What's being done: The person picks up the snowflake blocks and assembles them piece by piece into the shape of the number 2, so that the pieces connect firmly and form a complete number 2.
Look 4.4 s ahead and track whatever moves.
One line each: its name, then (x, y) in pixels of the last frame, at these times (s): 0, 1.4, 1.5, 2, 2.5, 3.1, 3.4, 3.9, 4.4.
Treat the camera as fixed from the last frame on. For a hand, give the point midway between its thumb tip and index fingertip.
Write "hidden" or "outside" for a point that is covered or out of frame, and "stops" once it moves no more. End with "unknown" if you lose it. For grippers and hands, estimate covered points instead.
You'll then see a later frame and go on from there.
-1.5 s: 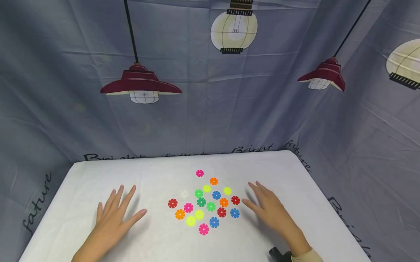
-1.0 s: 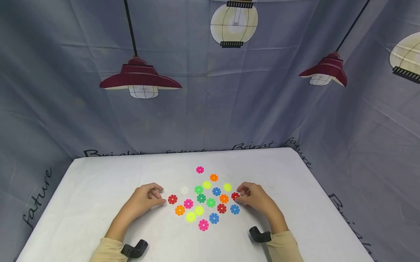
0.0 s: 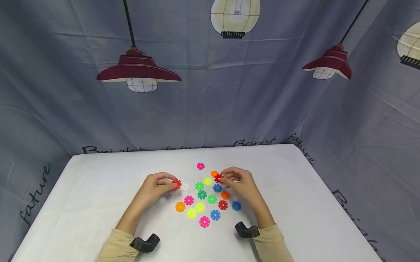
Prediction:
red snowflake block: (177, 184) (186, 186) (186, 187) (187, 187) (184, 184) (184, 182) (182, 182) (183, 181) (184, 185)
red snowflake block: (219, 178) (194, 186) (194, 187) (196, 187) (193, 181) (193, 180) (191, 179) (192, 180) (193, 184)
red snowflake block: (222, 205) (222, 205) (222, 205) (222, 205) (222, 205) (222, 205) (214, 194) (202, 181) (202, 185)
left hand: (180, 185) (189, 187) (190, 189) (191, 190) (190, 186) (189, 184) (187, 183) (189, 183) (191, 187)
right hand: (225, 180) (199, 190) (199, 191) (199, 191) (210, 188) (227, 207) (218, 197) (206, 179) (203, 183)

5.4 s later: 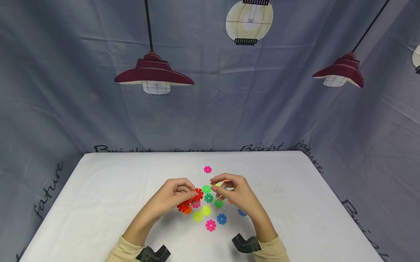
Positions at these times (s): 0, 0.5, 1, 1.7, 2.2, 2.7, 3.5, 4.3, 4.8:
blue snowflake block: (242, 212) (244, 210) (233, 197) (203, 192) (201, 193) (203, 192) (199, 189) stops
blue snowflake block: (222, 219) (222, 219) (222, 219) (222, 219) (222, 219) (222, 219) (222, 219) (214, 188) (210, 190)
left hand: (200, 195) (198, 191) stops
right hand: (215, 188) (247, 213) (236, 199) (206, 197) (205, 198) (211, 198) (226, 222) (218, 186) (214, 189)

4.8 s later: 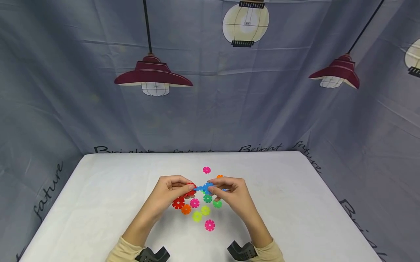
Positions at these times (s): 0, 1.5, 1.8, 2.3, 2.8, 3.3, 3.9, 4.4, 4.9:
red snowflake block: (178, 203) (188, 229) (185, 226) (184, 224) (182, 225) (183, 227) (181, 228) (181, 228) (184, 223)
red snowflake block: (185, 196) (188, 219) (184, 216) (183, 215) (182, 215) (182, 217) (181, 218) (181, 217) (182, 214)
red snowflake block: (191, 190) (187, 210) (184, 207) (183, 205) (181, 205) (182, 207) (181, 209) (182, 207) (180, 204)
blue snowflake block: (199, 188) (193, 204) (189, 199) (187, 198) (186, 198) (187, 200) (186, 201) (186, 201) (185, 197)
blue snowflake block: (208, 188) (199, 196) (195, 191) (193, 190) (192, 190) (193, 192) (193, 193) (194, 193) (191, 189)
blue snowflake block: (222, 193) (222, 193) (222, 193) (223, 192) (216, 185) (205, 190) (203, 192) (201, 191) (199, 185)
left hand: (198, 188) (202, 198) (198, 192) (198, 190) (197, 189) (198, 191) (199, 193) (199, 191) (195, 186)
right hand: (212, 188) (206, 191) (222, 189) (227, 195) (220, 188) (209, 193) (207, 195) (206, 193) (212, 198)

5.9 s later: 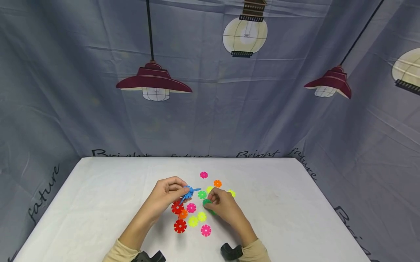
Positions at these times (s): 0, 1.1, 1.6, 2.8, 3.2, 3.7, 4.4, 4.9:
red snowflake block: (180, 226) (181, 227) (185, 236) (182, 238) (183, 239) (181, 238) (175, 237) (175, 236)
red snowflake block: (178, 217) (179, 218) (181, 229) (177, 230) (178, 231) (176, 230) (171, 229) (171, 228)
red snowflake block: (177, 207) (178, 209) (177, 222) (172, 222) (173, 223) (171, 222) (167, 220) (166, 220)
blue snowflake block: (182, 200) (183, 202) (179, 215) (174, 213) (175, 214) (173, 212) (170, 211) (169, 210)
blue snowflake block: (188, 193) (189, 194) (183, 206) (177, 205) (177, 205) (175, 204) stops
blue snowflake block: (196, 189) (196, 191) (189, 201) (183, 199) (183, 198) (182, 198) stops
dark green snowflake block: (207, 203) (205, 190) (197, 195) (191, 193) (190, 193) stops
light green snowflake block: (214, 209) (214, 209) (214, 209) (215, 212) (203, 194) (198, 193) stops
left hand: (193, 190) (194, 192) (198, 196) (193, 195) (193, 194) stops
right hand: (210, 204) (210, 190) (202, 194) (219, 214) (206, 197) (204, 198) (202, 199) (200, 197)

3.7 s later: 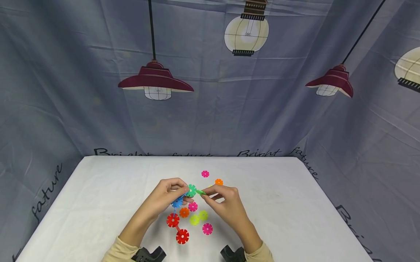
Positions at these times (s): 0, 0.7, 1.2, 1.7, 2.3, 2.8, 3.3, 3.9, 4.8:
red snowflake block: (182, 237) (177, 235) (177, 235) (179, 226) (180, 225) (182, 229) (178, 230) (186, 237) (185, 231)
red snowflake block: (178, 229) (173, 227) (173, 227) (174, 220) (176, 219) (176, 223) (174, 223) (181, 234) (178, 229)
red snowflake block: (173, 221) (169, 219) (168, 219) (169, 214) (170, 213) (171, 216) (169, 216) (174, 230) (170, 226)
blue snowflake block: (175, 211) (172, 210) (171, 209) (170, 206) (171, 205) (173, 207) (170, 208) (173, 223) (167, 219)
blue snowflake block: (177, 202) (175, 202) (175, 201) (172, 198) (173, 197) (174, 199) (174, 200) (171, 214) (164, 211)
blue snowflake block: (184, 196) (183, 196) (182, 195) (180, 192) (180, 191) (181, 193) (181, 194) (176, 208) (167, 202)
dark green snowflake block: (191, 191) (191, 191) (189, 190) (187, 186) (187, 185) (188, 187) (188, 188) (183, 203) (172, 195)
light green snowflake block: (200, 192) (198, 193) (199, 193) (195, 187) (195, 186) (197, 187) (197, 190) (191, 200) (179, 190)
light green snowflake block: hidden hidden hidden (204, 192) (205, 194) (207, 189) (204, 191) (198, 195) (185, 184)
left hand: (193, 192) (194, 191) (194, 190) (190, 185) (190, 185) (193, 186) (194, 188) (199, 194) (188, 185)
right hand: (205, 197) (203, 198) (201, 196) (207, 194) (209, 193) (212, 189) (210, 191) (203, 194) (211, 229)

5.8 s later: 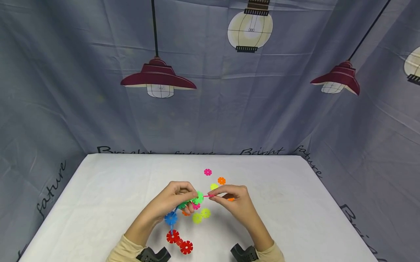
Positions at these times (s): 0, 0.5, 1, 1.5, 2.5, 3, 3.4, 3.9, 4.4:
red snowflake block: (186, 247) (186, 252) (189, 248) (193, 245) (190, 233) (191, 233) (188, 233) (189, 233) (181, 232)
red snowflake block: (180, 242) (179, 246) (181, 243) (185, 241) (183, 231) (184, 230) (181, 231) (182, 231) (174, 230)
red snowflake block: (173, 237) (172, 240) (174, 237) (178, 237) (176, 229) (177, 228) (173, 228) (174, 228) (166, 227)
blue snowflake block: (171, 228) (170, 230) (172, 229) (175, 229) (172, 223) (173, 222) (170, 222) (171, 222) (163, 220)
blue snowflake block: (171, 218) (170, 219) (171, 219) (172, 219) (169, 215) (170, 214) (167, 213) (168, 214) (160, 212)
blue snowflake block: (176, 210) (174, 210) (175, 210) (176, 211) (172, 207) (173, 206) (171, 206) (171, 206) (164, 204)
dark green snowflake block: (182, 205) (181, 206) (182, 206) (183, 206) (177, 202) (178, 201) (176, 201) (177, 201) (170, 199)
light green snowflake block: (190, 202) (189, 203) (190, 203) (191, 203) (184, 198) (185, 198) (184, 198) (185, 197) (178, 194)
light green snowflake block: (198, 198) (198, 200) (198, 200) (199, 199) (193, 193) (193, 193) (192, 193) (193, 193) (185, 190)
pink snowflake block: (209, 196) (209, 197) (209, 197) (207, 198) (202, 189) (202, 189) (200, 191) (201, 190) (193, 187)
pink snowflake block: (196, 206) (196, 206) (196, 206) (196, 206) (198, 205) (213, 186) (209, 188) (209, 188) (201, 184)
left hand: (202, 198) (201, 201) (202, 200) (203, 199) (197, 193) (199, 193) (198, 193) (198, 193) (191, 190)
right hand: (214, 199) (214, 200) (212, 201) (211, 200) (202, 206) (217, 185) (213, 188) (212, 189) (215, 175)

